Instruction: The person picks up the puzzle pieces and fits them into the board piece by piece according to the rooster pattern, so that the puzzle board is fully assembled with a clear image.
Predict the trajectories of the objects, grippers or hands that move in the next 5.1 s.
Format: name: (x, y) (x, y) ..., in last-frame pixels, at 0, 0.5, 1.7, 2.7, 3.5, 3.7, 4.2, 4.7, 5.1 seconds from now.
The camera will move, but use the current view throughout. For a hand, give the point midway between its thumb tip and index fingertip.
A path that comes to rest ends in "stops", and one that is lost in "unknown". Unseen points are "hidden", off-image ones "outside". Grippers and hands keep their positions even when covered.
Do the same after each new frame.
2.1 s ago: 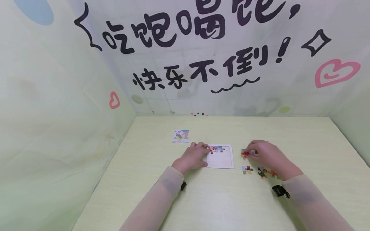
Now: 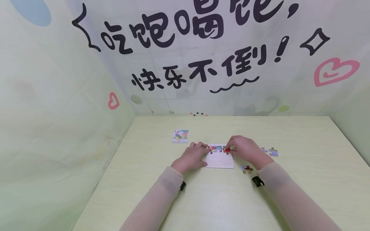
right hand: (229, 153) (228, 153) (227, 154) (243, 152) (248, 155) (248, 159) (249, 170) stops

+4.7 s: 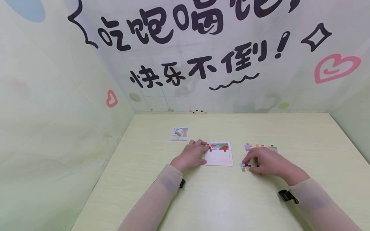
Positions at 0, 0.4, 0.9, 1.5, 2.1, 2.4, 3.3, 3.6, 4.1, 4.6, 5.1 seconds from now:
blue, green and maroon puzzle piece: (246, 167) (246, 166) (245, 165) (244, 169) (244, 167) (245, 165) (226, 156) (220, 156) (215, 154) (211, 153) (211, 153)
right hand: (248, 168) (247, 168) (247, 168) (245, 171) (244, 170) (245, 168) (226, 159) (220, 158) (215, 156) stops

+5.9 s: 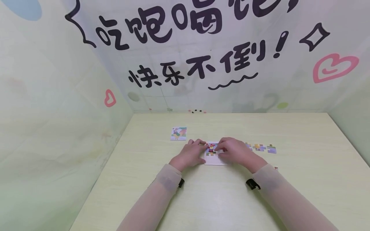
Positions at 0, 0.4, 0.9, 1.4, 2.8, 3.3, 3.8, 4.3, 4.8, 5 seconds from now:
dark green puzzle piece: hidden (259, 170) (259, 170) (259, 170) (260, 169) (259, 169) (251, 165) (243, 161) (235, 158) (231, 157)
right hand: (219, 154) (229, 155) (240, 156) (248, 158) (262, 171) (261, 171) (254, 167) (246, 163) (238, 160) (234, 159)

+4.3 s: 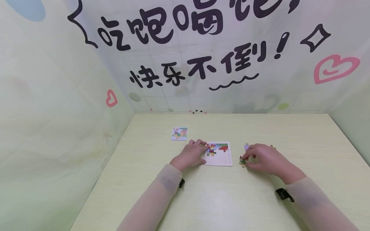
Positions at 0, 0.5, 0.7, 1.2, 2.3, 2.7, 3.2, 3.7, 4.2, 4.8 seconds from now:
dark green puzzle piece: (243, 162) (236, 159) (231, 158) (223, 155) (217, 153) stops
right hand: (247, 164) (238, 160) (235, 159) (225, 157) (220, 155) (220, 156) (223, 156) (231, 156) (241, 158) (250, 159)

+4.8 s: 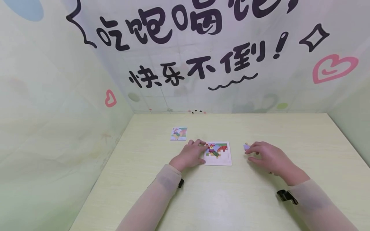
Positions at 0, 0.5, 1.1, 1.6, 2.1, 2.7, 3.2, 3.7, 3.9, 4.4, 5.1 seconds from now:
red and orange puzzle piece: (272, 173) (272, 173) (272, 173) (272, 169) (272, 169) (270, 169) (264, 165) (257, 162) (252, 160) (242, 156) (232, 155)
right hand: (249, 159) (259, 163) (269, 169) (274, 173) (275, 175) (274, 173) (268, 169) (261, 167) (256, 164) (246, 161) (235, 159)

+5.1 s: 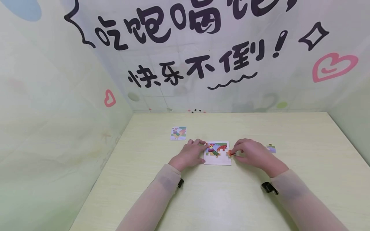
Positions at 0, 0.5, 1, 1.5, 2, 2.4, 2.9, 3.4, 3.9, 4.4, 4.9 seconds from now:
red and orange puzzle piece: (231, 154) (225, 153) stops
right hand: (235, 158) (229, 157) (227, 156) (226, 156) (227, 157) (226, 155) (235, 152) (243, 150) (248, 149) stops

